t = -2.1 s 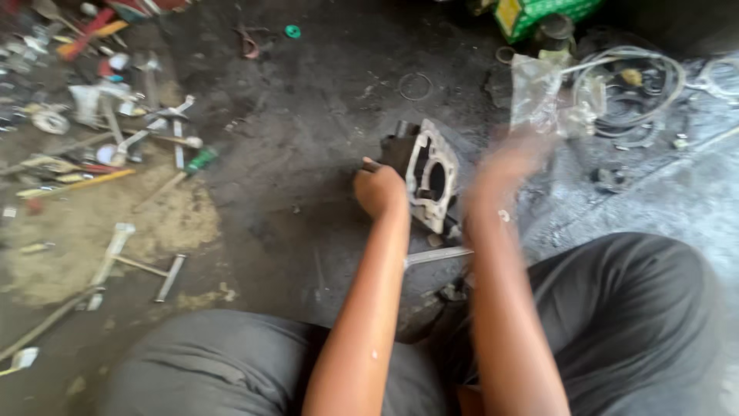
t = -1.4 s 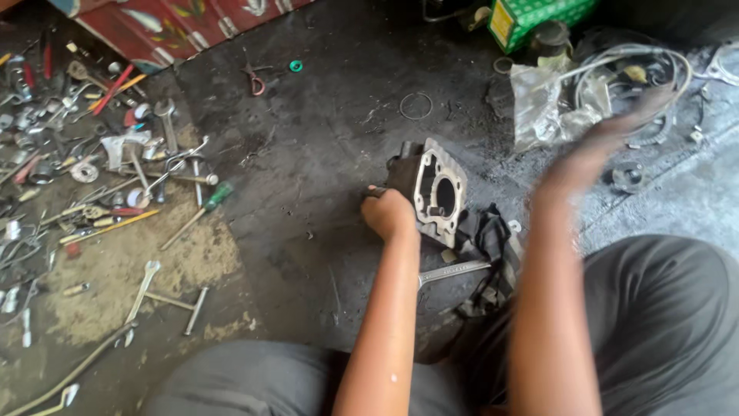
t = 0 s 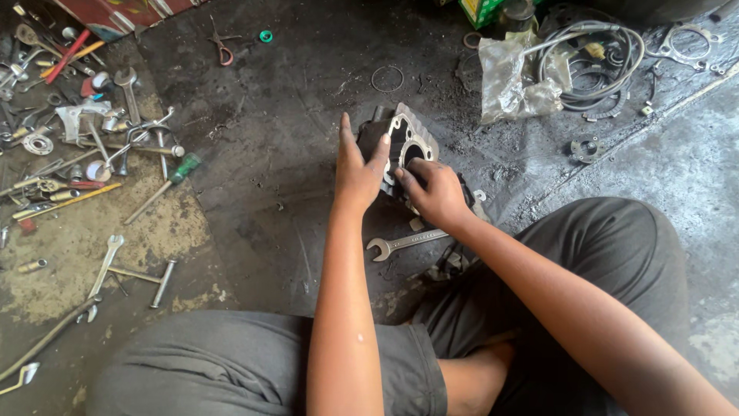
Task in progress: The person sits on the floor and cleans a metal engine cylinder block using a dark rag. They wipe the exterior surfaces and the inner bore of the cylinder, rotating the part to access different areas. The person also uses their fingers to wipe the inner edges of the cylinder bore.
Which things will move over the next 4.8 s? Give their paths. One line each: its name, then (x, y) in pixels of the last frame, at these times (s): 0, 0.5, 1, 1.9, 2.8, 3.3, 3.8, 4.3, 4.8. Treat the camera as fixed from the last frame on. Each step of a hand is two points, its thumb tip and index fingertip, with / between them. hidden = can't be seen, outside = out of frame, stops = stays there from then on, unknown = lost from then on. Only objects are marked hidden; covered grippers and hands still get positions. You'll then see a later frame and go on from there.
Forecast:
metal engine cylinder block: (400, 150) (393, 164) (357, 173) (305, 151) stops
dark striped rag: (453, 257) (453, 257) (465, 245) (406, 207) (272, 88) (342, 116) (335, 143) (414, 162) (503, 113)
left hand: (387, 140)/(341, 114) (375, 138)/(348, 120) (308, 175)/(306, 178) (448, 155)/(443, 149) (361, 102)/(353, 104) (452, 154)/(430, 149) (428, 147)/(422, 132) (466, 188)/(510, 151) (318, 137)/(287, 134)
right hand: (397, 172)/(413, 179) (470, 141)/(472, 156) (455, 203)/(457, 188) (463, 166)/(463, 166) (556, 119)/(514, 155) (484, 137)/(470, 153) (479, 126)/(439, 137) (479, 164)/(455, 169) (588, 97)/(544, 83)

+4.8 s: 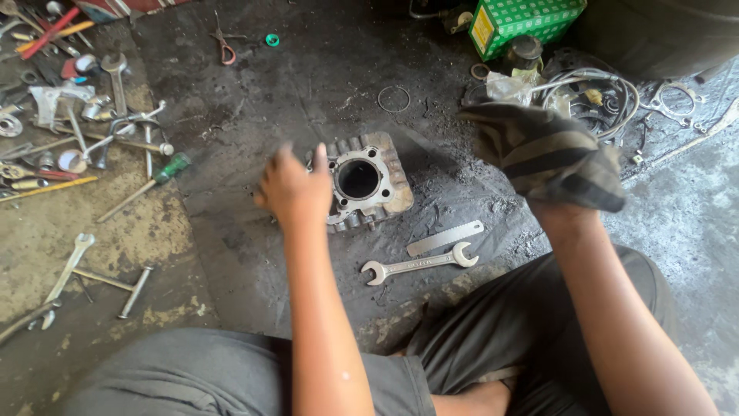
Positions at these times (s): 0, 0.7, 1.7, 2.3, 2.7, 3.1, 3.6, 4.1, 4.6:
metal engine cylinder block: (361, 180) (348, 188) (360, 200) (352, 194) (351, 196) (353, 195) (356, 196) (339, 195) (346, 198)
dark striped rag: (550, 155) (421, 200) (420, 193) (412, 198) (420, 184) (417, 191) (455, 171) (407, 206) (396, 259)
left hand: (321, 150)/(288, 144) (347, 167)/(307, 179) (351, 171)/(297, 174) (346, 169)/(297, 175) (345, 169)/(295, 174) (346, 167)/(296, 173) (347, 168)/(300, 174) (341, 164)/(293, 186) (339, 171)/(291, 194)
right hand: (592, 139)/(551, 122) (423, 201)/(418, 191) (432, 169)/(425, 163) (408, 191)/(410, 177) (426, 176)/(417, 171) (413, 179)/(412, 162) (450, 172)/(452, 163) (404, 257)/(403, 228) (405, 263)/(397, 250)

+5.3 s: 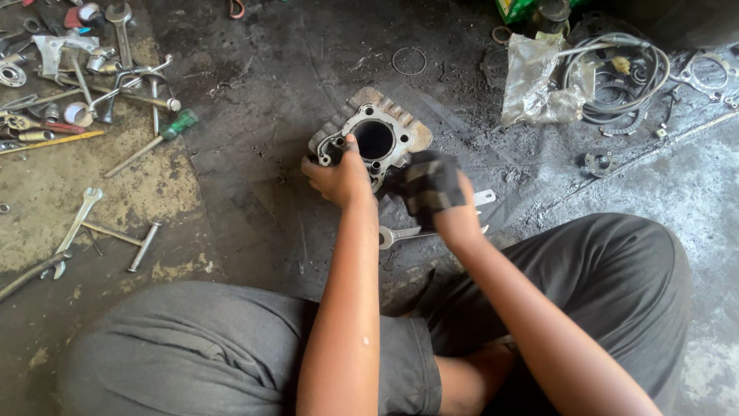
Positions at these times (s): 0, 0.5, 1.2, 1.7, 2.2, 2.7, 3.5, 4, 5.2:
dark striped rag: (431, 186) (399, 211) (530, 152) (537, 138) (434, 172) (474, 164) (431, 179) (421, 189) (466, 191)
left hand: (351, 137)/(307, 155) (345, 139)/(301, 160) (342, 137)/(302, 158) (339, 136)/(303, 155) (346, 130)/(314, 140) (348, 127)/(307, 146) (359, 140)/(336, 132) (360, 139)/(338, 129) (362, 136)/(337, 126)
right hand: (430, 184)/(424, 174) (400, 221)/(395, 206) (571, 123)/(549, 123) (557, 112)/(546, 103) (440, 179)/(430, 164) (523, 123)/(492, 124) (418, 211)/(429, 195) (420, 206)/(433, 187) (527, 156)/(515, 147)

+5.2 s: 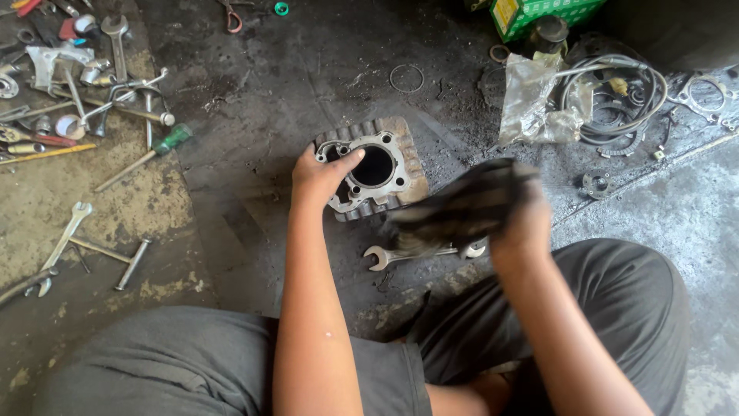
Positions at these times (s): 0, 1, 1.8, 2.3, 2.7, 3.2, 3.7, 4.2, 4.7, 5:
metal engine cylinder block: (371, 169) (407, 178) (399, 177) (400, 188) (413, 189) stops
dark striped rag: (464, 208) (436, 180) (427, 184) (424, 181) (522, 182) (542, 221) (553, 219) stops
flat metal scraper blade: (487, 222) (487, 222) (487, 222) (487, 222) (487, 222) (487, 222) (463, 225) (499, 170) (434, 163) (427, 165)
left hand: (360, 154)/(336, 142) (384, 149)/(375, 133) (383, 147)/(389, 135) (384, 149)/(395, 137) (384, 143)/(390, 134) (410, 152)/(390, 132) (403, 151)/(388, 122) (392, 139)/(390, 125) (371, 130)/(393, 134) (369, 129)/(392, 133)
right hand: (526, 175)/(514, 166) (429, 202)/(435, 204) (414, 205)/(418, 197) (414, 198)/(411, 186) (557, 162)/(557, 155) (508, 231)/(534, 226) (462, 236)/(462, 217) (505, 195)/(520, 185) (429, 204)/(420, 177) (424, 201)/(418, 177)

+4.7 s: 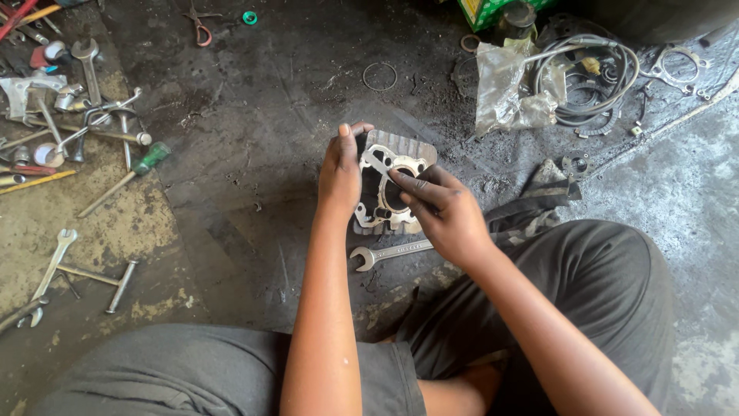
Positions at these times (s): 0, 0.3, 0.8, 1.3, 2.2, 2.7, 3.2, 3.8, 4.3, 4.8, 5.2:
metal engine cylinder block: (391, 183) (392, 181) (389, 181) (389, 181) (387, 180) (388, 182) (387, 183) (372, 191) (387, 187) (375, 188) (374, 190)
flat metal scraper blade: (382, 166) (383, 167) (377, 168) (378, 171) (376, 172) (384, 165) (372, 174) (349, 158) (409, 140) (375, 151) (371, 157)
right hand: (405, 199)/(394, 172) (401, 196)/(394, 172) (401, 195)/(392, 174) (399, 198)/(391, 175) (395, 201)/(387, 179) (399, 194)/(393, 171) (402, 198)/(392, 177) (384, 182)/(373, 161) (423, 172)/(425, 161) (383, 161)/(394, 155) (378, 163)/(391, 162)

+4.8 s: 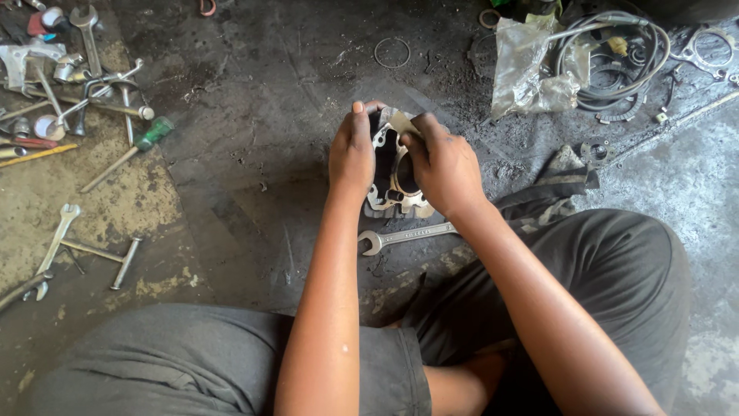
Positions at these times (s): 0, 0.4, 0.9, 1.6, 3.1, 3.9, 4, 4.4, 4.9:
flat metal scraper blade: (402, 124) (393, 132) (391, 127) (402, 124) (409, 146) (399, 136) (399, 136) (400, 134) (409, 136)
right hand: (403, 137)/(414, 131) (398, 138)/(410, 138) (394, 135)/(404, 137) (400, 136)/(410, 143) (412, 165)/(419, 141) (407, 148)/(408, 139) (406, 147)/(407, 140) (406, 147)/(409, 139) (417, 148)/(421, 138)

